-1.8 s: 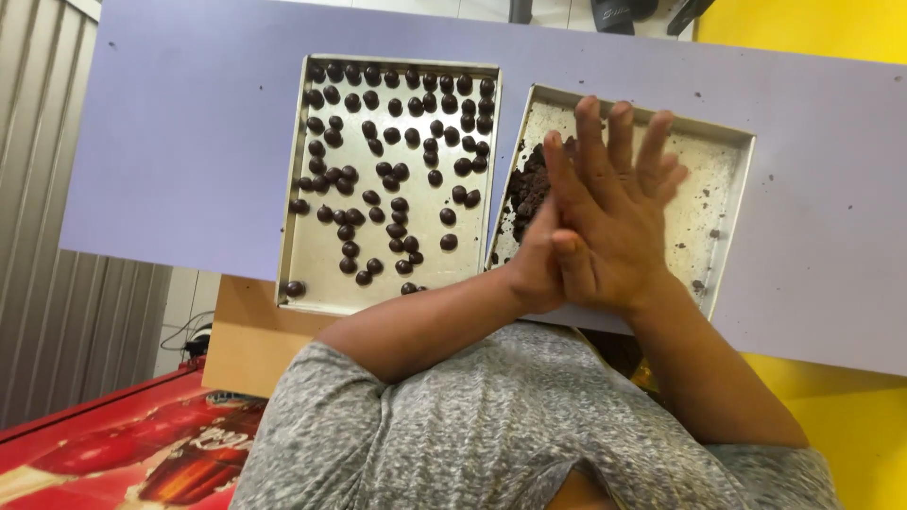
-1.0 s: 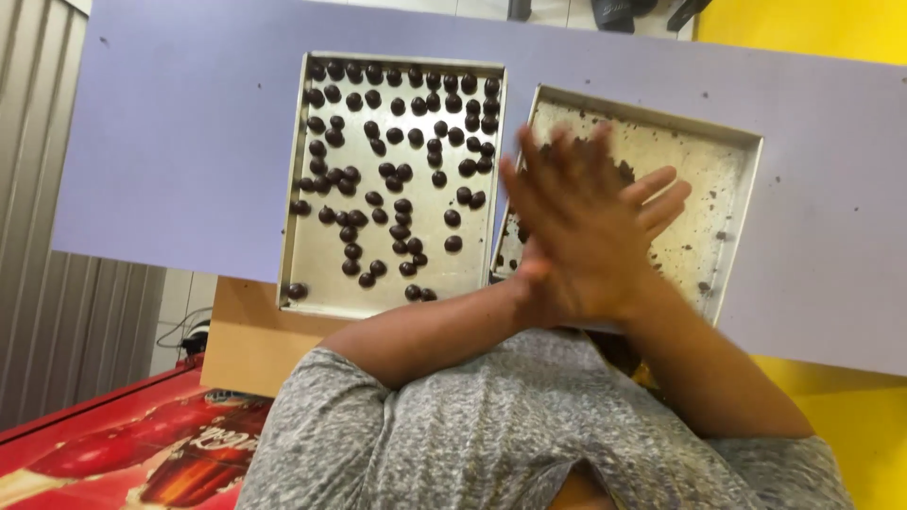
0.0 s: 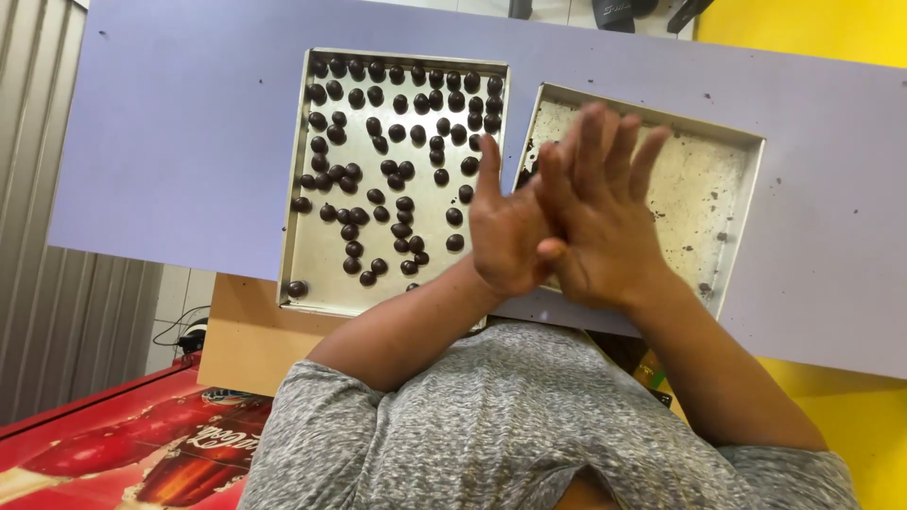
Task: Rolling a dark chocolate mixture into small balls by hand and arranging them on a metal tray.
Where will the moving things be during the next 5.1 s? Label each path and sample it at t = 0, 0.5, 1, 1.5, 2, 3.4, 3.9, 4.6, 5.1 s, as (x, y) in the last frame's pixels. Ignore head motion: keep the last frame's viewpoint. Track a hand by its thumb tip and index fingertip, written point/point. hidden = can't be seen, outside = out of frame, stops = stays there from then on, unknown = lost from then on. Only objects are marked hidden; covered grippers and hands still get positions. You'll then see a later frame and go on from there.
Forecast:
small dark chocolate ball: hidden hidden hidden hidden hidden (426, 105) (400, 123) (366, 145) (366, 145)
left hand: (490, 137)/(601, 109) (576, 192)/(632, 184) (519, 141)/(582, 109) (468, 125)/(563, 87) (484, 137)/(584, 108) (450, 119)/(459, 110) (369, 132)/(371, 109) (525, 229)/(533, 207) (532, 240)/(539, 217)
right hand: (535, 262)/(532, 158) (615, 189)/(640, 88) (557, 256)/(559, 191) (528, 292)/(527, 228) (537, 276)/(542, 202) (602, 231)/(613, 194) (617, 223)/(619, 188) (618, 252)/(626, 236) (650, 284)/(659, 254)

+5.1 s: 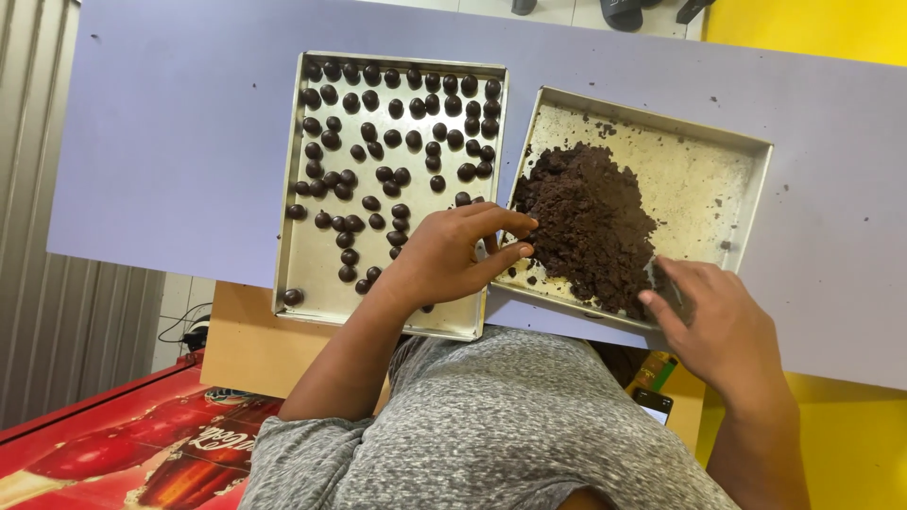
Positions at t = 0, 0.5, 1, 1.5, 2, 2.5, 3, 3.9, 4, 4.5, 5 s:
left hand: (527, 253)/(534, 228) (520, 258)/(527, 237) (516, 264)/(523, 242) (532, 271)/(541, 252) (551, 174)/(635, 182) (521, 156)/(612, 158) (535, 175)/(626, 191) (505, 166)/(607, 162) (503, 166)/(607, 165) (485, 158)/(590, 135) (501, 163)/(615, 149)
right hand: (650, 293)/(660, 261) (641, 298)/(650, 283) (657, 291)/(655, 283) (661, 292)/(658, 280) (564, 269)/(573, 247) (556, 270)/(544, 255) (562, 284)/(564, 270) (539, 325)/(532, 264) (550, 305)/(545, 244) (552, 310)/(557, 249) (557, 302)/(559, 237)

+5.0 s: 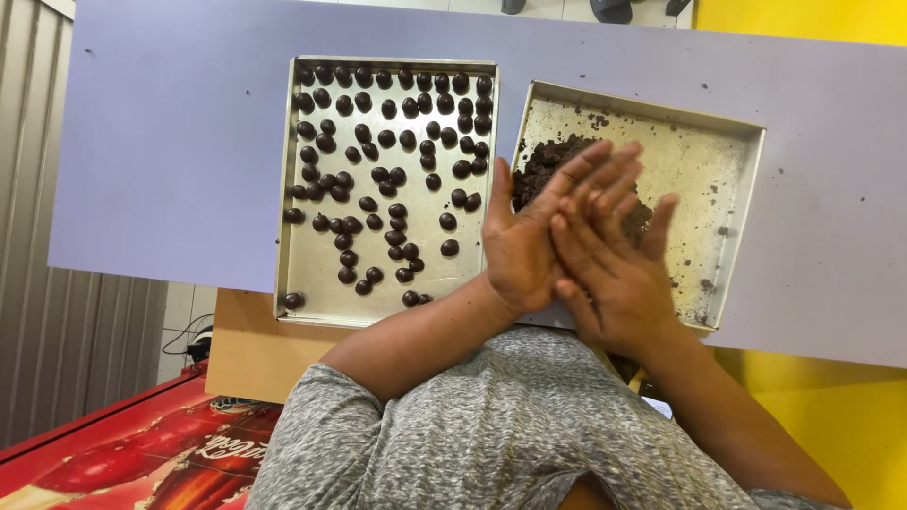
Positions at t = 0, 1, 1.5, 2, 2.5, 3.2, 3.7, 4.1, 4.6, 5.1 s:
left hand: (492, 157)/(604, 137) (487, 166)/(593, 148) (489, 164)/(597, 152) (491, 164)/(590, 150) (471, 191)/(575, 174) (473, 197)/(574, 188) (493, 193)/(588, 186) (467, 237)/(494, 210) (503, 201)/(608, 131) (507, 289)/(599, 165)
right hand: (553, 293)/(553, 228) (531, 298)/(517, 237) (536, 285)/(520, 241) (550, 265)/(537, 257) (554, 287)/(533, 278) (550, 291)/(545, 264) (539, 327)/(513, 272) (503, 364)/(452, 279) (501, 326)/(488, 196) (485, 333)/(469, 208)

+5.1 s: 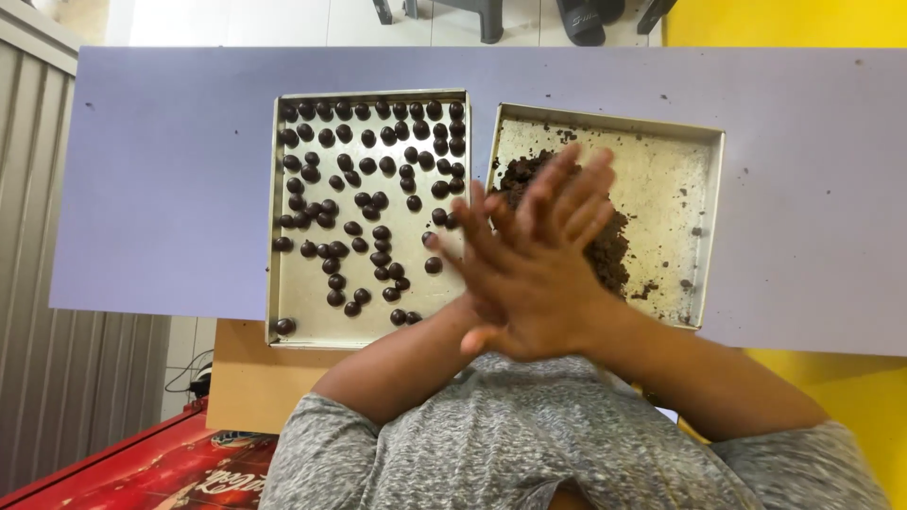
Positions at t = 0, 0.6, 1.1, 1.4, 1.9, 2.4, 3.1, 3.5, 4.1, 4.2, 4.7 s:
small dark chocolate ball: hidden hidden (377, 174) (387, 179) (432, 204) (478, 229) (520, 257) (538, 264) (612, 248) stops
left hand: (480, 297)/(558, 175) (526, 179)/(554, 159) (408, 170)/(410, 146) (419, 175)/(412, 163) (413, 208)/(417, 208) (489, 241)/(492, 217) (531, 265)/(535, 245) (559, 273)/(564, 251) (598, 249)/(604, 231) (597, 238)/(607, 226) (609, 259)/(610, 231)
right hand: (464, 342)/(441, 223) (568, 141)/(588, 53) (577, 194)/(570, 161) (581, 206)/(574, 175) (582, 236)/(577, 199) (584, 288)/(588, 245) (601, 273)/(606, 261) (606, 282)/(608, 262) (604, 262)/(623, 253) (603, 256)/(622, 245) (605, 245)/(618, 246)

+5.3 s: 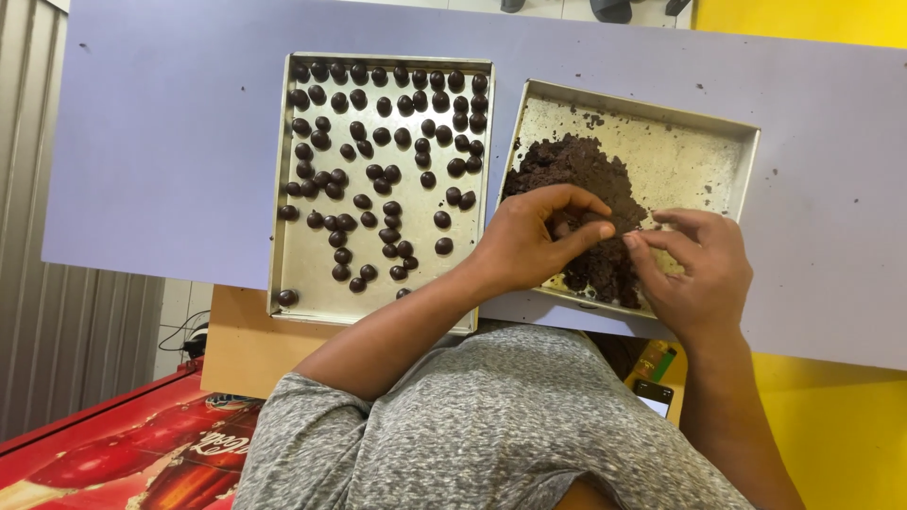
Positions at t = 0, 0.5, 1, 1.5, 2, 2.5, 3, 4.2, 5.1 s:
left hand: (605, 231)/(606, 215) (582, 215)/(643, 198) (580, 207)/(632, 172) (516, 152)/(620, 136) (505, 137)/(611, 113) (512, 141)/(623, 124) (524, 156)/(624, 150) (623, 211)/(618, 216) (600, 243)/(594, 214)
right hand: (632, 234)/(641, 230) (617, 242)/(613, 171) (580, 247)/(576, 167) (529, 260)/(513, 179) (523, 277)/(517, 174) (516, 284)/(509, 203) (527, 263)/(533, 174) (678, 195)/(675, 217) (602, 253)/(615, 227)

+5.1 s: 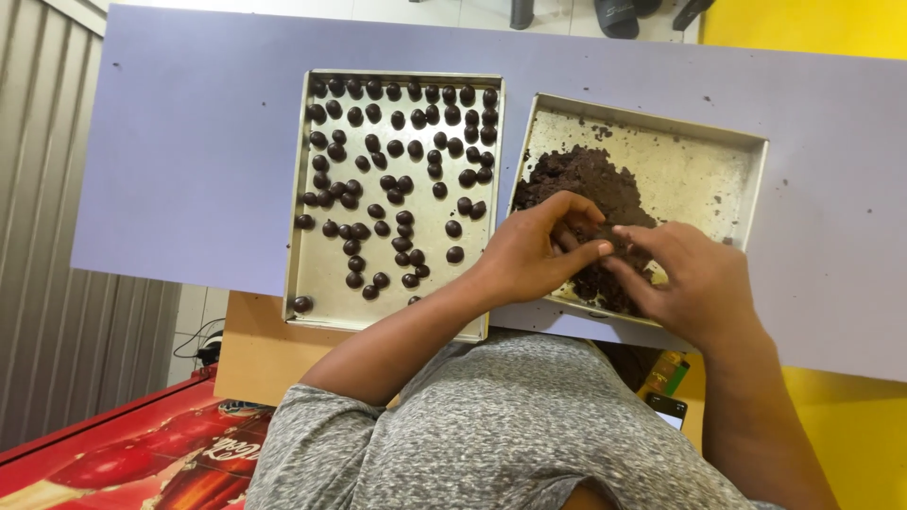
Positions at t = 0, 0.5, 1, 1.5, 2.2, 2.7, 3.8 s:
left hand: (606, 250)/(600, 222) (556, 165)/(610, 180) (519, 157)/(603, 158) (510, 250)/(517, 157) (558, 172)/(645, 173) (606, 210)/(642, 187) (462, 233)/(484, 203)
right hand: (609, 260)/(621, 235) (585, 257)/(592, 236) (538, 273)/(530, 213) (507, 262)/(506, 184) (577, 231)/(572, 135) (594, 241)/(613, 133) (598, 237)/(593, 207)

